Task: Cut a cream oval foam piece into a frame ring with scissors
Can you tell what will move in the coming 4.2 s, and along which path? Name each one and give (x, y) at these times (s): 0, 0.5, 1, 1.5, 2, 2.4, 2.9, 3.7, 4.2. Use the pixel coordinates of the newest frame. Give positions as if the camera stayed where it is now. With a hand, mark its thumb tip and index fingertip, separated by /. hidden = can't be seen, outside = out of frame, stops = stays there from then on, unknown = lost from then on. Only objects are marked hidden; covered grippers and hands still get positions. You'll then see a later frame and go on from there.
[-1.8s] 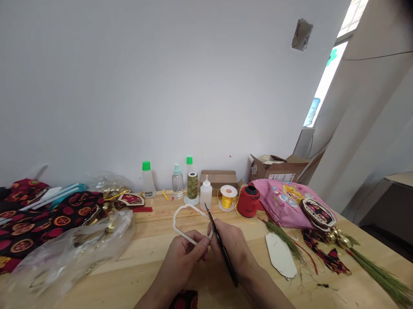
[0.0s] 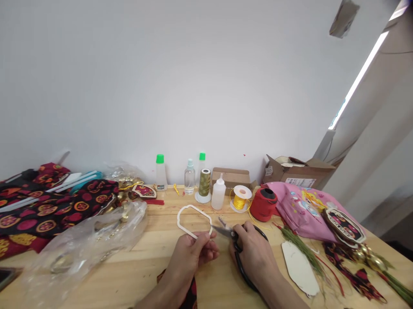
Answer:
black-handled scissors: (236, 239) (235, 241) (235, 241) (234, 241) (233, 243) (233, 241) (234, 242) (242, 235) (242, 233)
left hand: (213, 231)/(217, 239) (211, 231)/(217, 246) (211, 230)/(216, 242) (212, 231)/(216, 241) (212, 231)/(217, 244) (213, 233)/(218, 247) (213, 232)/(218, 244) (216, 236)/(221, 250) (216, 235)/(219, 255)

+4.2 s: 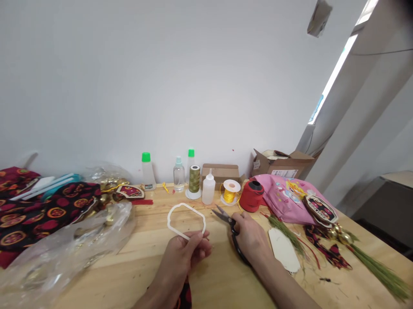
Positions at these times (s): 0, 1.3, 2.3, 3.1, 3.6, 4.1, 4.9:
cream foam frame ring: (187, 221) (191, 222) (200, 219) (202, 215) (208, 211) (204, 215) (209, 210)
black-handled scissors: (232, 225) (246, 217) (229, 225) (230, 231) (236, 227) (223, 247) (233, 234)
left hand: (206, 228)/(209, 247) (207, 237)/(211, 246) (214, 241)/(220, 243) (212, 238)/(218, 242) (214, 236)/(218, 239) (206, 234)/(202, 248) (208, 232)/(207, 247)
right hand: (234, 231)/(231, 228) (243, 221)/(240, 216) (212, 223)/(214, 212) (214, 226)/(216, 215) (219, 220)/(222, 209) (213, 237)/(207, 231) (216, 227)/(217, 219)

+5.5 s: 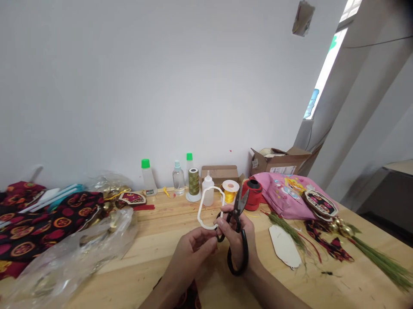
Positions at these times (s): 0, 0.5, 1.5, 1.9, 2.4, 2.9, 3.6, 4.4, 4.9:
cream foam frame ring: (211, 208) (204, 215) (205, 213) (203, 216) (208, 212) (204, 215) (205, 216) (209, 211) (204, 216)
black-handled scissors: (237, 223) (230, 230) (232, 227) (230, 230) (235, 227) (229, 236) (227, 243) (235, 223) (231, 226)
left hand: (216, 237)/(217, 242) (210, 237)/(210, 250) (212, 236)/(214, 248) (210, 237)/(214, 251) (215, 245)/(217, 252) (211, 239)/(211, 248) (209, 238)/(208, 248) (215, 241)/(213, 264) (203, 230)/(215, 243)
right hand: (219, 219)/(222, 210) (212, 230)/(215, 220) (213, 228)/(216, 219) (212, 231)/(214, 221) (216, 227)/(219, 219) (214, 231)/(214, 227) (215, 236)/(212, 231) (217, 222)/(221, 213) (213, 226)/(216, 217)

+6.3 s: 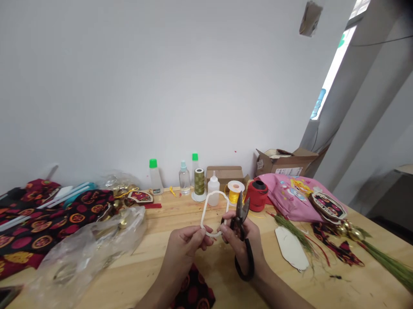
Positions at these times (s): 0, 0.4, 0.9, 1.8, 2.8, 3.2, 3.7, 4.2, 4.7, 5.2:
black-handled scissors: (240, 227) (242, 230) (239, 236) (231, 246) (239, 235) (238, 233) (239, 231) (235, 239) (237, 234) (239, 233)
left hand: (207, 227)/(213, 235) (208, 227)/(214, 234) (205, 227)/(211, 234) (205, 232)/(205, 250) (205, 229)/(207, 250) (208, 229)/(210, 250) (207, 228)/(209, 249) (206, 230)/(208, 251) (210, 229)/(212, 248) (213, 232)/(213, 251)
right hand: (222, 226)/(224, 219) (224, 227)/(225, 220) (223, 231)/(222, 228) (224, 240)/(218, 239) (226, 230)/(225, 228) (226, 229)/(226, 227) (226, 227)/(227, 224) (225, 233)/(223, 232) (225, 230)/(224, 228) (227, 227)/(227, 225)

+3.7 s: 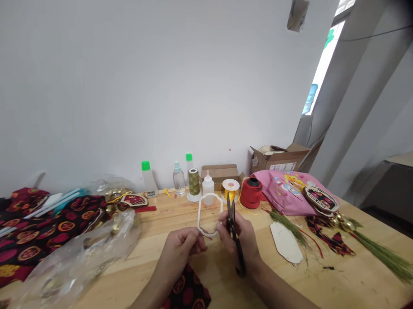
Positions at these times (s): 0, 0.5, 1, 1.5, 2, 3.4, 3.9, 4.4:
cream foam frame ring: (210, 215) (208, 217) (209, 217) (212, 213) (204, 224) (213, 212) (212, 212) (209, 216)
black-handled scissors: (233, 230) (228, 238) (231, 233) (233, 232) (222, 248) (237, 231) (237, 229) (231, 235)
left hand: (200, 228)/(204, 250) (200, 230)/(202, 252) (203, 230)/(206, 248) (207, 233)/(207, 251) (204, 239)/(205, 249) (194, 236)/(195, 247) (203, 230)/(203, 238) (202, 230)/(205, 240)
right hand: (219, 227)/(220, 224) (219, 232)/(217, 232) (219, 230)/(218, 228) (221, 226)/(221, 225) (220, 246)/(213, 246) (222, 226)/(224, 228) (221, 225)/(225, 225) (219, 231)/(219, 233)

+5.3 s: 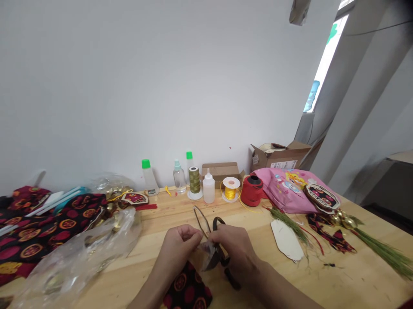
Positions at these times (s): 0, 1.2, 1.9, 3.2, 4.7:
cream foam frame ring: (203, 223) (209, 215) (214, 210) (207, 220) (219, 205)
black-handled scissors: (219, 253) (234, 235) (239, 224) (229, 240) (243, 215)
small black and red patterned fabric piece: (188, 288) (188, 288) (188, 288) (188, 288) (202, 277)
left hand: (202, 234)/(201, 241) (203, 235)/(196, 242) (199, 225)/(199, 237) (199, 231)/(198, 243) (214, 246)/(219, 249)
right hand: (214, 248)/(209, 249) (223, 229)/(222, 232) (223, 219)/(227, 218) (216, 236)/(217, 239) (227, 211)/(232, 210)

